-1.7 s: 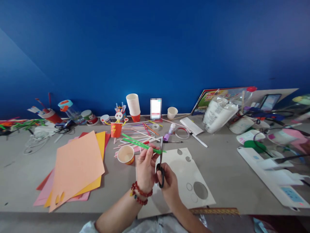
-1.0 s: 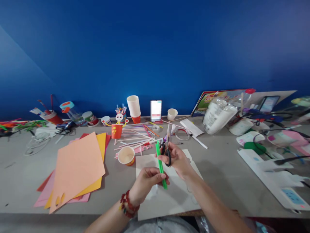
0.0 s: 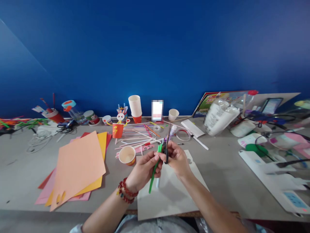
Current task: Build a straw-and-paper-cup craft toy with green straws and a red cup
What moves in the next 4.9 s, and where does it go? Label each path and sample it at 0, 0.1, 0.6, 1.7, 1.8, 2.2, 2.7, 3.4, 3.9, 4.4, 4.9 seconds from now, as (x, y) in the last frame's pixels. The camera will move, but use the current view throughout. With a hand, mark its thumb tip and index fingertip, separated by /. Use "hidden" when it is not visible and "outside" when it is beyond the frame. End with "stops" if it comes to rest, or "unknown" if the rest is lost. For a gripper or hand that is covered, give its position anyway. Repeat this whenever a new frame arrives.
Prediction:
green straws: (155, 168) (155, 168) (150, 167) (149, 166) (149, 165) (148, 166) (148, 167) (149, 168) (150, 170) (152, 162) (154, 164)
black-handled scissors: (166, 146) (167, 146) (171, 159) (173, 164) (172, 164) (173, 163) (186, 159) (198, 163) (206, 165) stops
pale blue straw: (158, 178) (158, 178) (158, 178) (158, 178) (158, 178) (158, 178) (158, 178) (158, 178) (161, 166) (158, 173) (156, 176)
left hand: (159, 156)/(162, 159) (160, 156)/(161, 159) (156, 154)/(155, 158) (155, 155)/(155, 159) (155, 155)/(154, 159) (156, 155)/(155, 159) (151, 153)/(152, 157) (151, 153)/(152, 157) (153, 156)/(154, 158) (153, 152)/(152, 153) (154, 151)/(155, 151)
right hand: (157, 154)/(164, 152) (156, 155)/(164, 152) (167, 162)/(172, 162) (167, 171)/(178, 168) (168, 171)/(179, 167) (169, 169)/(180, 166) (181, 161)/(187, 162) unknown

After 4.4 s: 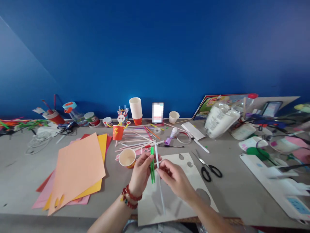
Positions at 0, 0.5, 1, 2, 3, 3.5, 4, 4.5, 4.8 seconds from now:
green straws: (153, 165) (155, 167) (155, 168) (158, 171) stops
pale blue straw: (159, 177) (157, 180) (157, 181) (157, 184) stops
left hand: (154, 155)/(153, 156) (155, 154)/(156, 154) (157, 156)/(157, 156) (160, 158)/(163, 156) stops
right hand: (159, 168)/(162, 173) (158, 170)/(158, 174) (158, 168)/(160, 174) (158, 151)/(162, 154) (157, 151)/(158, 151) (157, 150)/(158, 150) (157, 150)/(159, 151) (155, 152)/(158, 155) (155, 152)/(159, 156)

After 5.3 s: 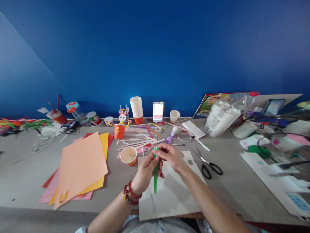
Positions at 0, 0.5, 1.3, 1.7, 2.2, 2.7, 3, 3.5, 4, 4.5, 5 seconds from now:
black-handled scissors: (207, 166) (207, 166) (207, 166) (207, 166) (207, 166) (207, 165) (209, 166) (183, 162) (177, 162) stops
pale blue straw: (155, 180) (156, 181) (156, 185) (157, 185) (156, 185) (151, 180) (152, 180) (152, 183) stops
left hand: (160, 155)/(161, 158) (158, 155)/(161, 158) (160, 157)/(163, 162) (160, 158)/(162, 162) (162, 160)/(163, 165) (155, 155)/(157, 160) (158, 156)/(160, 162) (161, 159)/(163, 166) (161, 163)/(163, 170) stops
right hand: (154, 151)/(157, 154) (154, 151)/(155, 153) (153, 152)/(156, 155) (154, 153)/(156, 155) (156, 154)/(159, 157) (208, 164)/(210, 164) (214, 170)/(218, 174) (181, 165)/(183, 167) (177, 168)/(180, 168) (176, 168)/(181, 168) (175, 167)/(182, 166)

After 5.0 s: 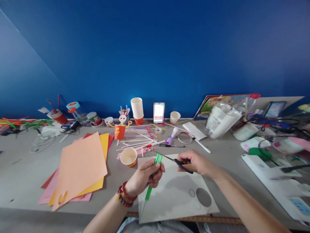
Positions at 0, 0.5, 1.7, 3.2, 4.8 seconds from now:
green straws: (153, 177) (153, 180) (152, 170) (157, 173) (155, 169)
black-handled scissors: (177, 162) (179, 166) (174, 156) hidden (174, 157)
pale blue straw: (150, 185) (150, 187) (152, 180) (157, 184) (156, 180)
left hand: (161, 164)/(163, 171) (162, 167)/(164, 175) (156, 156)/(158, 160) (160, 157)/(163, 162) (157, 155)/(159, 162)
right hand: (176, 169)/(183, 168) (176, 175)/(185, 170) (177, 158)/(178, 157) (154, 154)/(157, 156) unknown

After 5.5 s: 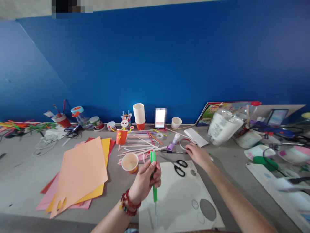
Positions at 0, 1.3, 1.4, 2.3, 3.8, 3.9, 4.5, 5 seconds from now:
green straws: (154, 177) (153, 179) (151, 178) (154, 175) (154, 184) (154, 184) (151, 181) (152, 180)
pale blue straw: (155, 189) (153, 192) (151, 191) (156, 185) (160, 202) (160, 202) (157, 200) (154, 189)
roll of clear tape: (160, 136) (160, 136) (159, 135) (169, 166) (166, 176) stops
left hand: (157, 161)/(158, 168) (155, 163)/(157, 170) (153, 162)/(155, 169) (154, 161)/(158, 168) (153, 164)/(154, 170) (154, 164)/(156, 169) (152, 164)/(156, 171) (152, 166)/(157, 175)
right hand: (187, 149)/(185, 150) (156, 140)/(157, 137) (157, 139)/(158, 137) (173, 160)/(168, 163) (170, 180)/(163, 177) (170, 179)/(165, 178) (168, 180)/(163, 179) (165, 180)/(163, 179)

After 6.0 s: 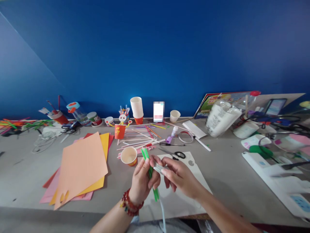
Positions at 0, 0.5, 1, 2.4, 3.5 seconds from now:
pale blue straw: (158, 191) (154, 190) (154, 190) (156, 191) (151, 192)
left hand: (149, 158)/(153, 164) (149, 156)/(152, 161) (151, 155)/(151, 157) (151, 153)/(152, 157) (153, 157)/(151, 159)

